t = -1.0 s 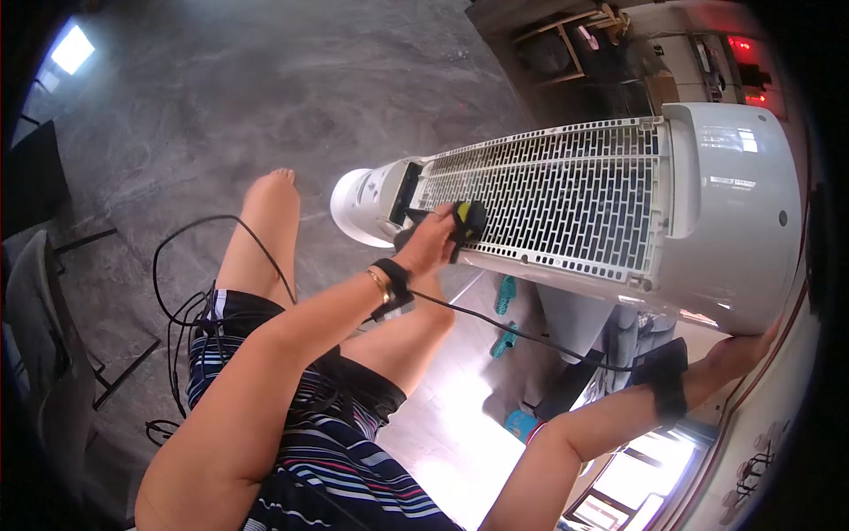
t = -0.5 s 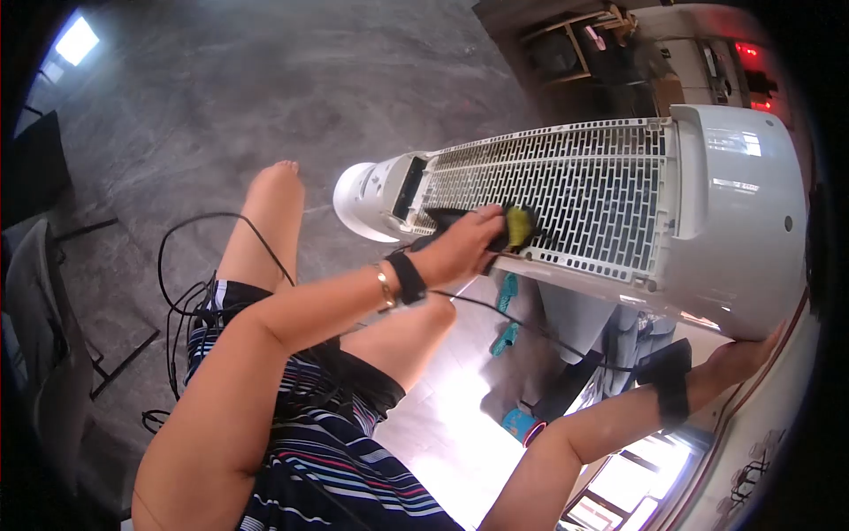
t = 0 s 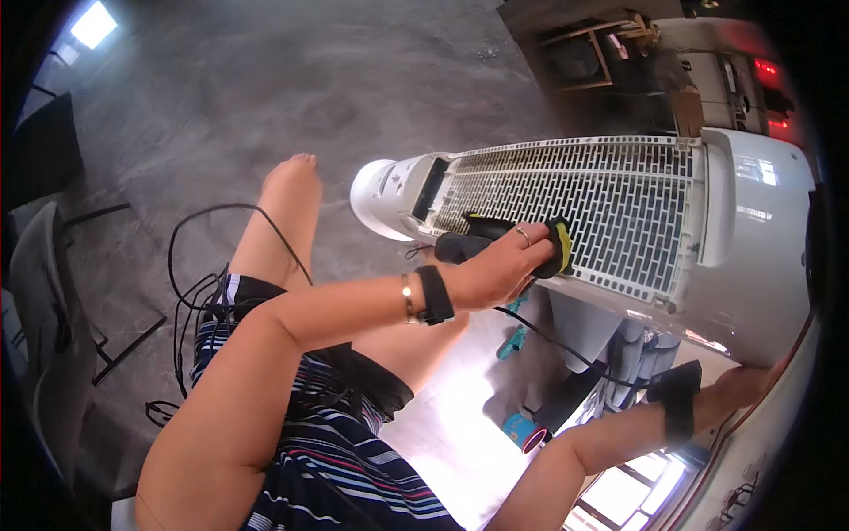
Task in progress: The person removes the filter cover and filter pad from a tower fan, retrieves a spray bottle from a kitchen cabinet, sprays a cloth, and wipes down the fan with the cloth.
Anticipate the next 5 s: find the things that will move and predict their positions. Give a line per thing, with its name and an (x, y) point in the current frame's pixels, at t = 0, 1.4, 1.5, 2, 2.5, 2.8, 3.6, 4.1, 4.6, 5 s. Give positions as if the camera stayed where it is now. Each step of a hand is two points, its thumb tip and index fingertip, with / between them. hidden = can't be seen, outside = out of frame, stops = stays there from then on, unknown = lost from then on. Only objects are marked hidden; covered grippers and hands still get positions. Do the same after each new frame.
gray and yellow cloth: (541, 247) (428, 202) (423, 199) (459, 227) (435, 206) (510, 222) (415, 149) (412, 183) (399, 243) (436, 153)
white tower fan: (594, 226) (588, 227) (586, 228) (585, 227) (586, 227) (584, 229) stops
left hand: (540, 262)/(549, 253) (430, 212)/(429, 203) (429, 212)/(425, 203) (463, 224)/(451, 228) (440, 212)/(430, 210) (509, 240)/(502, 234) (430, 159)/(429, 146) (414, 198)/(414, 191) (417, 204)/(410, 205) (435, 168)/(434, 161)
right hand: (784, 352)/(788, 335) (773, 350)/(782, 353) (772, 351)/(783, 353) (765, 356)/(777, 355) (765, 360)/(775, 357) (758, 361)/(777, 359) (756, 354)/(773, 370) (758, 353)/(779, 372) (783, 359)/(790, 347) (760, 339)/(780, 366)

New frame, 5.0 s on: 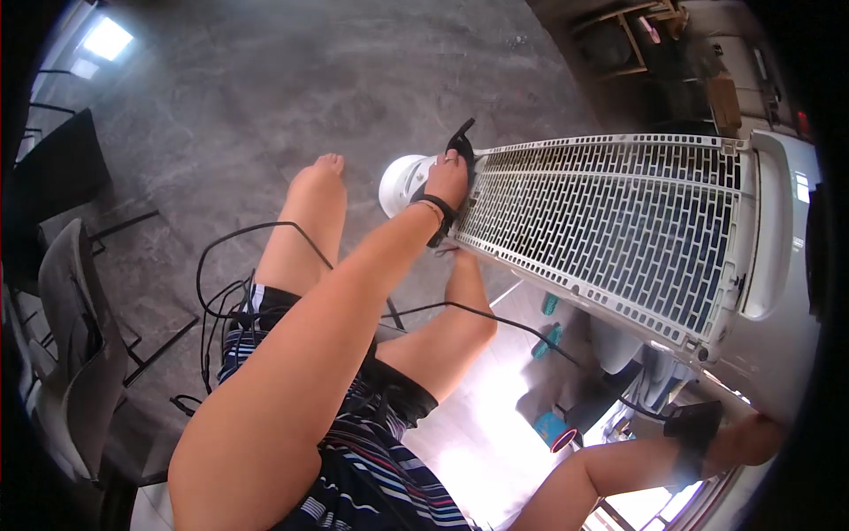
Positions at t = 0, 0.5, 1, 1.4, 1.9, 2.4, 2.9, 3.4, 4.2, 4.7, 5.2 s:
gray and yellow cloth: (460, 153) (436, 204) (416, 177) (413, 166) (409, 177) (406, 194) (431, 159) (424, 164) (409, 224) (408, 232) (400, 226)
left hand: (459, 169)/(458, 160) (429, 225)/(427, 214) (451, 193)/(456, 175) (447, 202)/(455, 173) (441, 213)/(445, 202) (442, 218)/(443, 214) (460, 176)/(455, 169) (441, 204)/(442, 193) (408, 212)/(404, 217) (428, 248)/(434, 224) (421, 233)/(421, 224)

